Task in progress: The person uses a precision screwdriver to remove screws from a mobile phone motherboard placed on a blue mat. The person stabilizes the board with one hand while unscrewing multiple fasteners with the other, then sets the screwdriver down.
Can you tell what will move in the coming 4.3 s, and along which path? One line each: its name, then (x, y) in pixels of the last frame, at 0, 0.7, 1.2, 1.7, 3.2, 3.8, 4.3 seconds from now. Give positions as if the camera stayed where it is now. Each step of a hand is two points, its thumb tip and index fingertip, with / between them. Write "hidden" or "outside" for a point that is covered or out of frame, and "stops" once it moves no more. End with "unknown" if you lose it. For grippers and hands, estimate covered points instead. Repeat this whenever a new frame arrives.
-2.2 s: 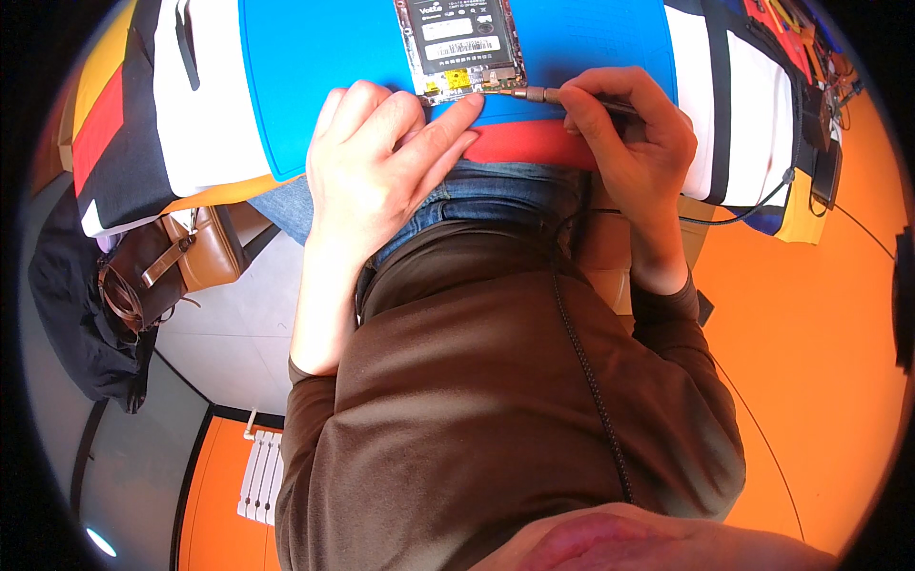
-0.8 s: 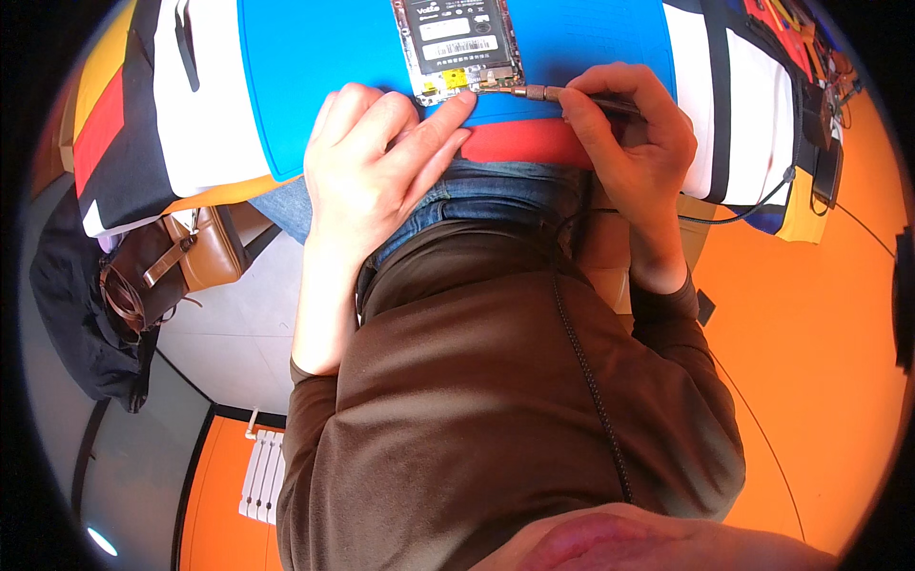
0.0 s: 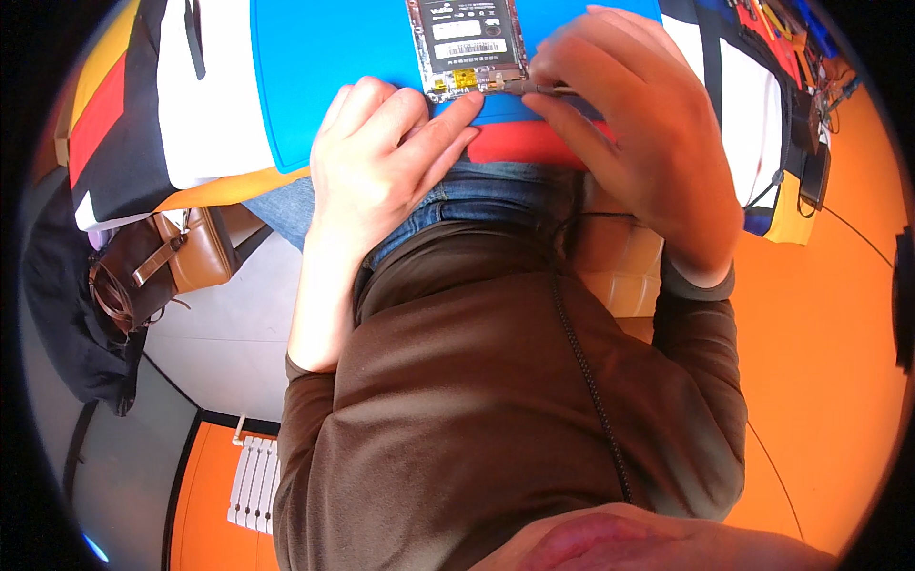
silver precision screwdriver: (546, 90) (513, 70) (528, 76) hidden hidden hidden hidden
right hand: (554, 97)/(552, 73) (523, 77)/(515, 55) (550, 85)/(529, 53) (508, 98)/(478, 72) (497, 109)/(496, 72) (503, 104)/(481, 82) (497, 100)/(483, 81)

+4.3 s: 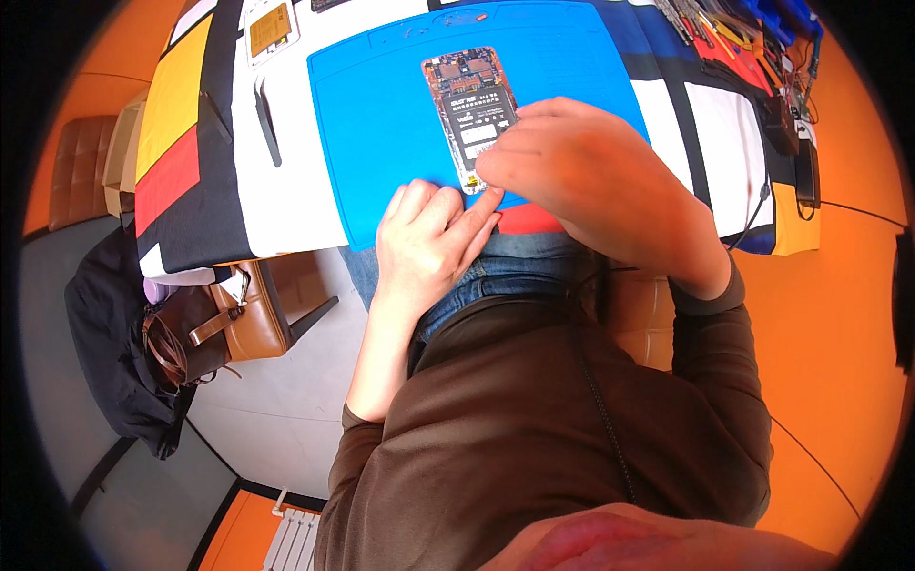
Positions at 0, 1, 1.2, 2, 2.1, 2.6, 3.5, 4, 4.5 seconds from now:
right hand: (514, 186)/(502, 173) (522, 176)/(507, 157) (530, 186)/(497, 173) (519, 188)/(500, 172) (515, 185)/(503, 168) (529, 176)/(511, 163) (512, 175)/(509, 157) (513, 180)/(508, 163) (514, 177)/(509, 155)

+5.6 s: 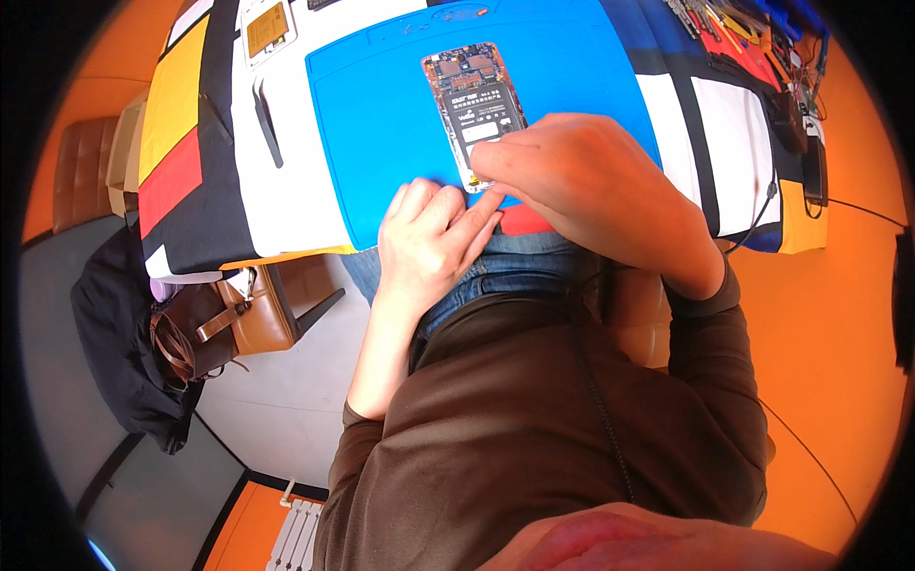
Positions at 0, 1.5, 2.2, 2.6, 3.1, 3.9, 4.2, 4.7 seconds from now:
right hand: (508, 191)/(499, 177) (538, 185)/(511, 171) (522, 198)/(494, 171) (513, 184)/(514, 159) (519, 178)/(509, 162) (525, 161)/(525, 144) (522, 154)/(527, 143) (526, 142)/(540, 131)

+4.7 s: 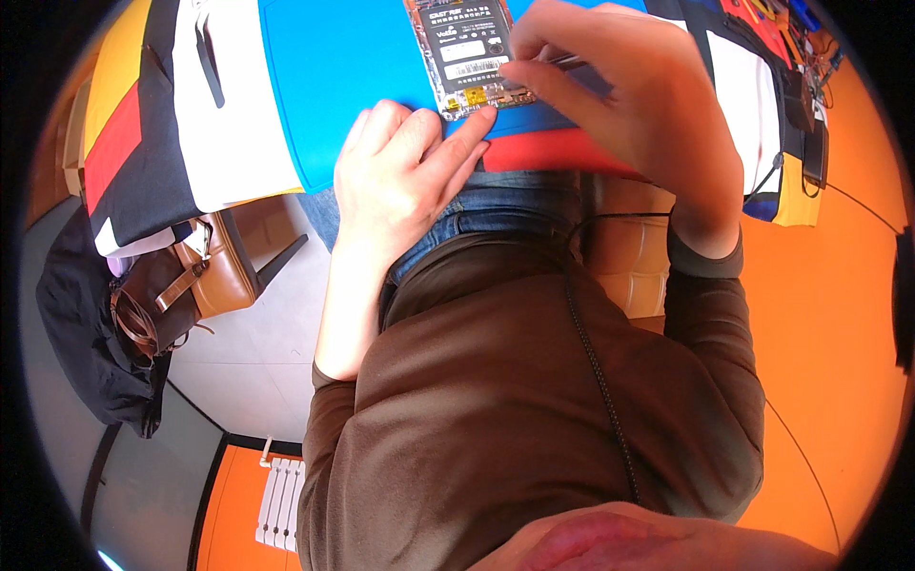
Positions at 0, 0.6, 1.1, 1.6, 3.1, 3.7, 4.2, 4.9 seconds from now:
silver precision screwdriver: (563, 64) outside outside outside outside hidden hidden (609, 50)
left hand: (471, 150)/(488, 116) (470, 168)/(483, 130) outside outside outside outside outside outside
right hand: (525, 63)/(545, 52) outside outside outside outside outside outside (619, 55)/(624, 45)

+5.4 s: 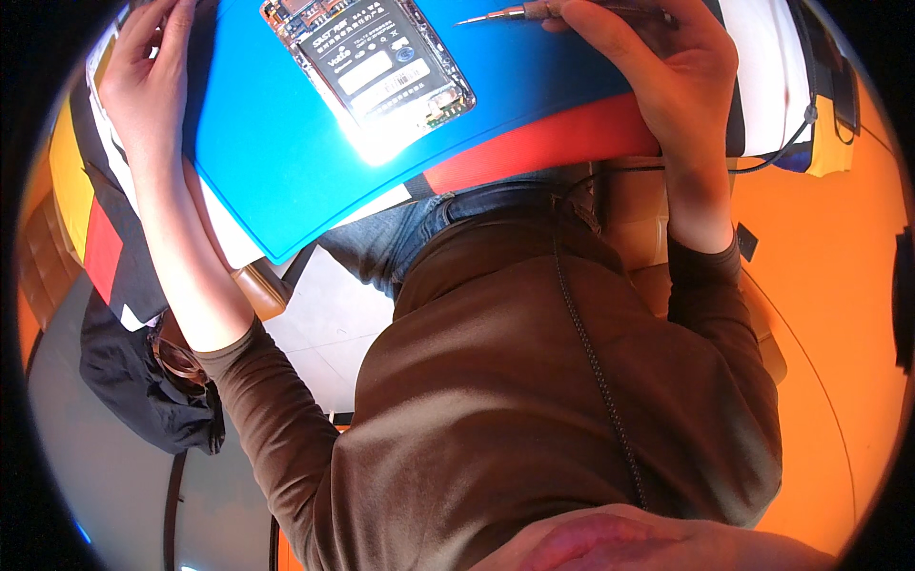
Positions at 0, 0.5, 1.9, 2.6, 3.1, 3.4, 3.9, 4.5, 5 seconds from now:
silver precision screwdriver: (558, 10) (556, 14) (560, 69) (563, 74) (561, 75) (562, 75) (561, 74) (559, 76) (555, 82)
left hand: (180, 13)/outside (301, 124)/(320, 68) (457, 154)/(462, 108) (465, 159)/(476, 111) stops
right hand: (563, 17)/outside (565, 12)/(574, 2) (569, 64)/(572, 51) (569, 68)/(572, 59) (569, 70)/(568, 57) (573, 71)/(569, 60) (578, 71)/(577, 58) (567, 74)/(566, 61) (563, 78)/(562, 75)

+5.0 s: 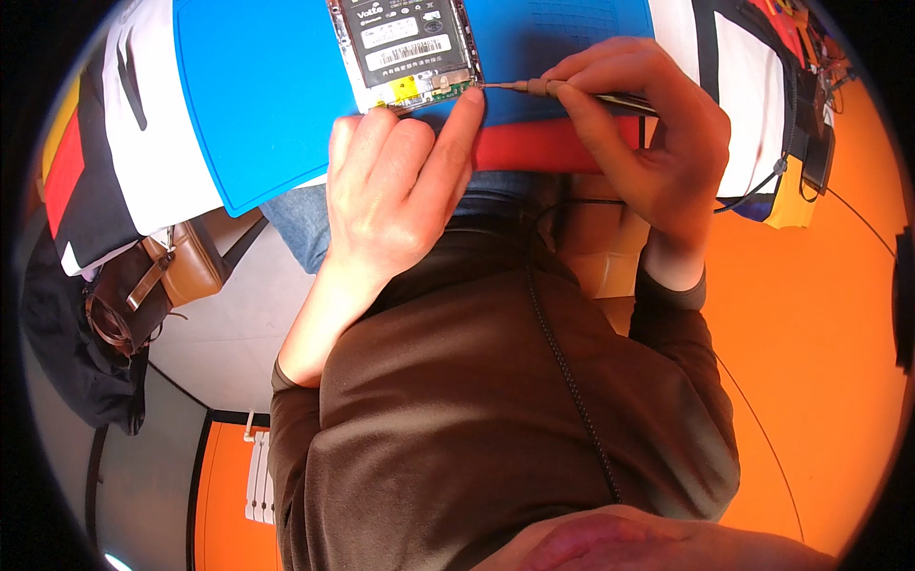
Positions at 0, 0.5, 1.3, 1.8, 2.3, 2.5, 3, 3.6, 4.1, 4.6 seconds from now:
silver precision screwdriver: (563, 90) (556, 88) (534, 78) (486, 94) (526, 69) (526, 76) (530, 73) (535, 70) stops
left hand: (452, 151)/(478, 100) (457, 150)/(482, 97) (465, 144)/(485, 100) (469, 139)/(484, 107) (464, 144)/(484, 104) stops
right hand: (570, 89)/(574, 84) (563, 82)/(563, 84) (540, 83)/(542, 66) (505, 98)/(499, 74) (513, 86)/(526, 58) (523, 89)/(534, 64) (503, 100)/(500, 71) (532, 86)/(528, 55) (543, 91)/(523, 50) (543, 88)/(516, 46)

